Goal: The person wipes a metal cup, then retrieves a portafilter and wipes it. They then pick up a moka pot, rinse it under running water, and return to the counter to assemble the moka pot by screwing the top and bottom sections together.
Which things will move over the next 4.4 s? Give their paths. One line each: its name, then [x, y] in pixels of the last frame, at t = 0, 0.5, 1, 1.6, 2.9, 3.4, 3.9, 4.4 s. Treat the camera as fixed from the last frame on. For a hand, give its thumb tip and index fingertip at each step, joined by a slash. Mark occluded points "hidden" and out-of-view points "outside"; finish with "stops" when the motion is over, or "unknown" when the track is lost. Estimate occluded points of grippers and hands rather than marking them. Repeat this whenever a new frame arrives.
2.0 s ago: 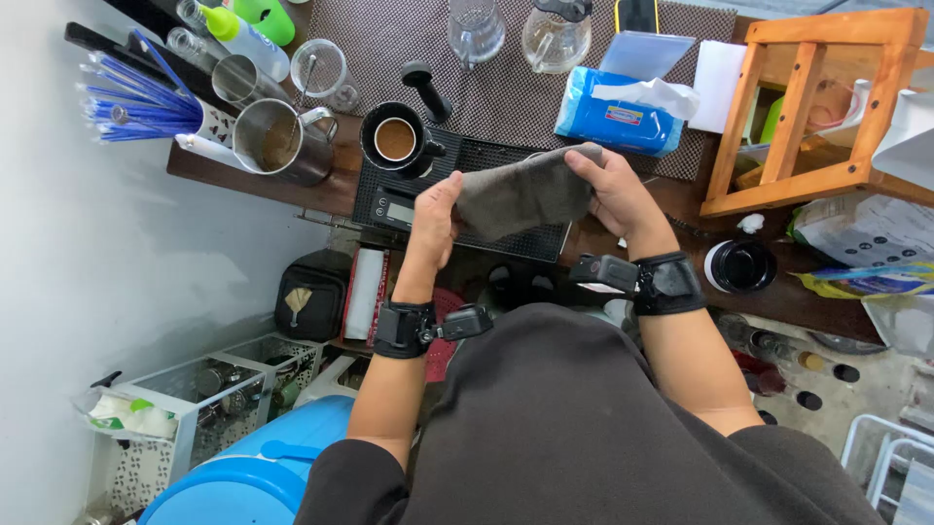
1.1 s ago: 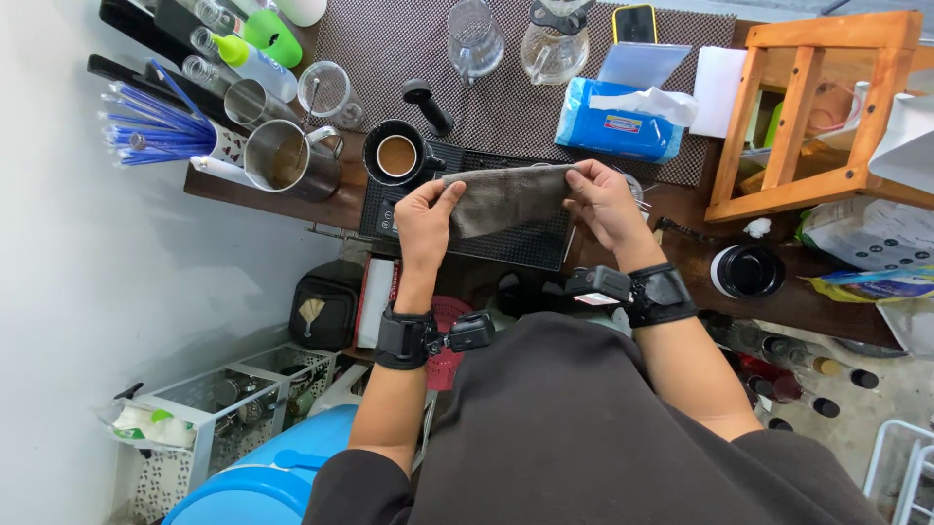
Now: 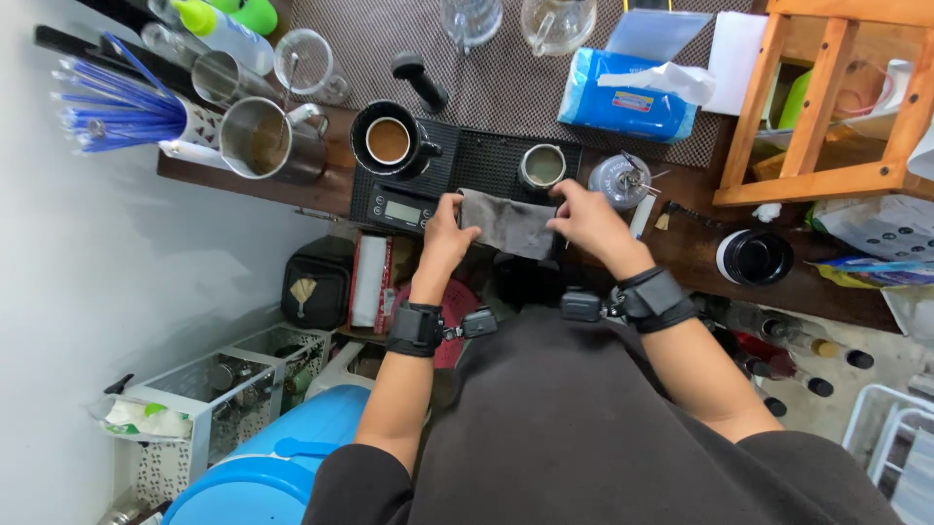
grey cloth: [509, 223] [522, 228] [538, 208] [512, 204] [506, 215] stops
metal cup (moka pot base): [543, 166] [536, 165] [562, 144] [529, 160] [510, 179] stops
left hand: [479, 227]/[459, 196] [507, 212]/[511, 194] [533, 180]/[519, 176] [492, 208]/[474, 186] [484, 200]/[480, 197] [478, 196]/[474, 197] [520, 204]/[519, 208] [598, 213]/[583, 154]
right hand: [549, 223]/[555, 195] [534, 189]/[537, 141] [557, 171]/[575, 115] [530, 182]/[528, 133] [520, 151]/[516, 137] [507, 134]/[501, 129] [652, 170]/[678, 142] [633, 231]/[653, 200]

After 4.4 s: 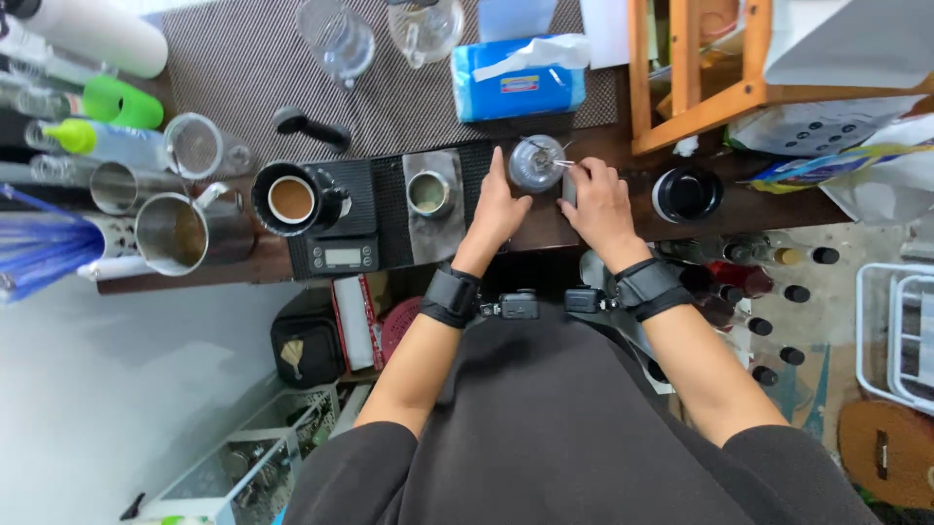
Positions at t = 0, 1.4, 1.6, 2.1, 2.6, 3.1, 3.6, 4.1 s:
left hand: [527, 198]/[493, 147] [543, 203]/[522, 154] [544, 203]/[523, 154] [597, 252]/[587, 262] [851, 251]/[891, 215] [888, 258]/[898, 191] [924, 267]/outside [822, 265]/[819, 265]
right hand: [563, 206]/[571, 170] [564, 200]/[577, 159] [574, 199]/[594, 144] [794, 223]/[790, 218] [863, 244]/[923, 236] [911, 227]/[929, 208] [911, 240]/outside [812, 263]/[802, 255]

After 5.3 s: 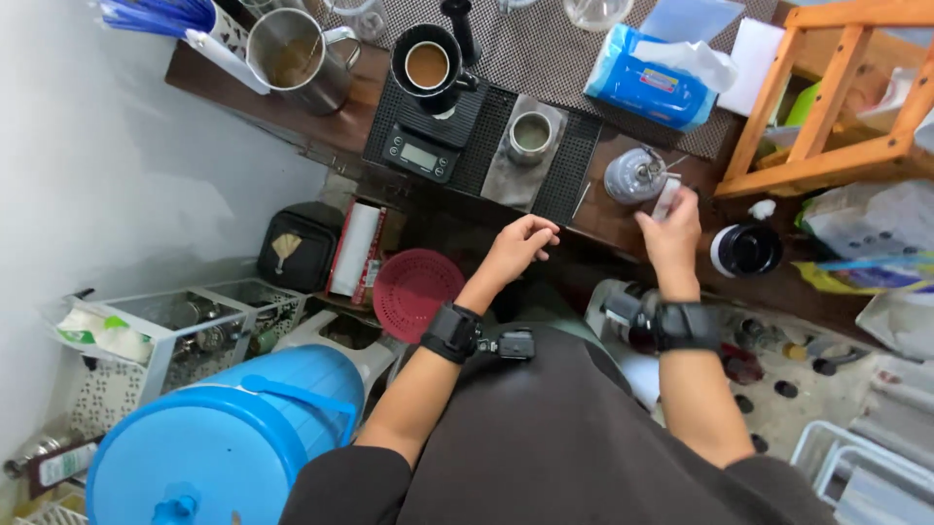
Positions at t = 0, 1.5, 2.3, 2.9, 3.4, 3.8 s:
left hand: [548, 234]/[552, 237] outside outside outside outside outside
right hand: [638, 212]/[671, 195] outside outside outside outside outside

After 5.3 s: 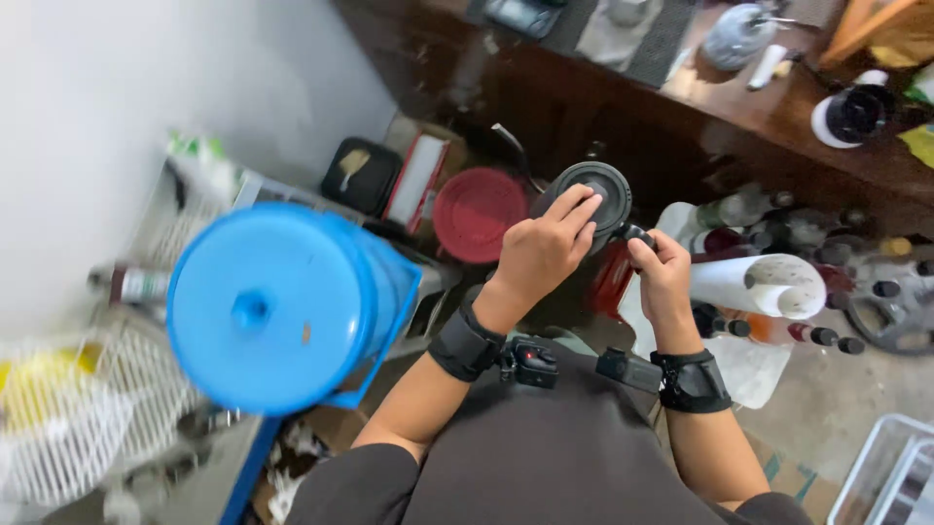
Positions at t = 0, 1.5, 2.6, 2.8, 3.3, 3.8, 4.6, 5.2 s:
black gooseneck kettle: [588, 204] [727, 38] [705, 43] [703, 43] [704, 38] [706, 39] [716, 28] [719, 26]
left hand: [592, 225]/[597, 199] [732, 27]/[738, 17] [705, 23]/[713, 11] [702, 25]/[713, 10] [712, 14]/[711, 10] [711, 12]/[712, 8] [720, 2]/outside [722, 2]/outside
right hand: [637, 244]/[638, 252] [752, 111]/[741, 120] [741, 85]/[726, 102] [740, 82]/[725, 99] [740, 76]/[725, 93] [741, 72]/[726, 91] [751, 61]/[736, 82] [754, 66]/[739, 85]

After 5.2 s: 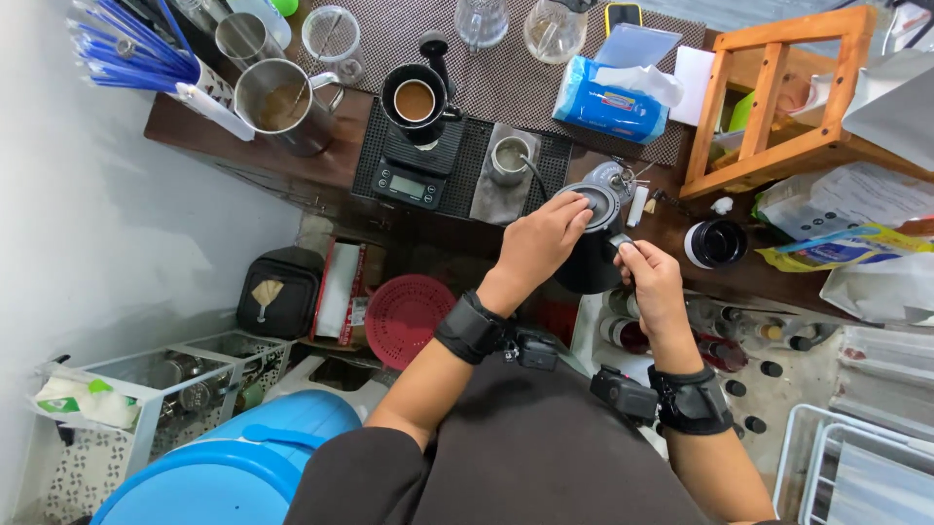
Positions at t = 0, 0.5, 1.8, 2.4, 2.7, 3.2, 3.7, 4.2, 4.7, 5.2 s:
left hand: [586, 216]/[586, 206] [588, 215]/[588, 203] [593, 213]/[593, 201] [594, 210]/[593, 198] [595, 210]/[593, 198] [595, 209]/[593, 199] [595, 210]/[594, 200] [597, 214]/[593, 203] [599, 223]/[597, 212] [607, 230]/[605, 214]

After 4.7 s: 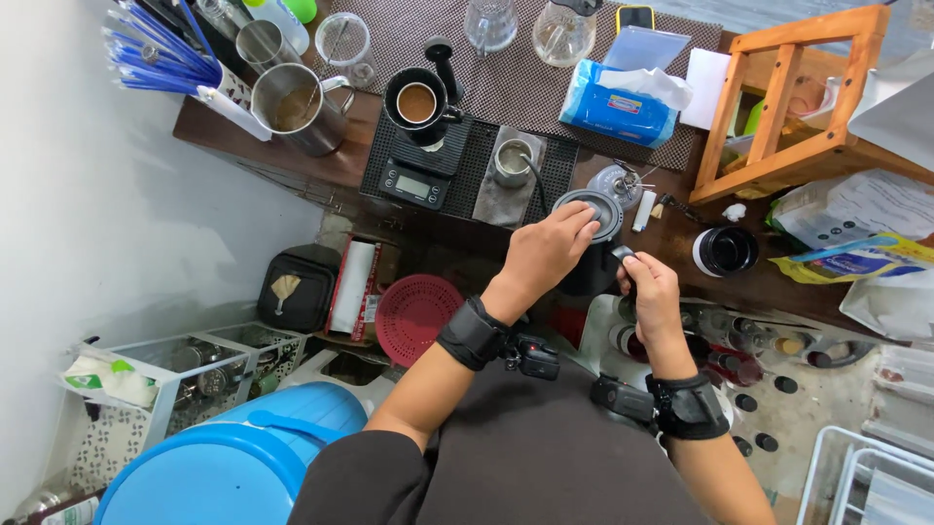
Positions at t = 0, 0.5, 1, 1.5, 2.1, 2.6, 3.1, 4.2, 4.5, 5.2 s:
black gooseneck kettle: [588, 229] [592, 228] [531, 280] outside outside outside outside outside outside outside
left hand: [594, 224]/[592, 213] [601, 231]/[600, 216] [542, 311]/[533, 294] outside outside outside outside outside outside outside
right hand: [629, 259]/[621, 274] [634, 265]/[626, 281] [594, 297]/[593, 318] [431, 469]/[449, 479] outside outside outside outside outside outside

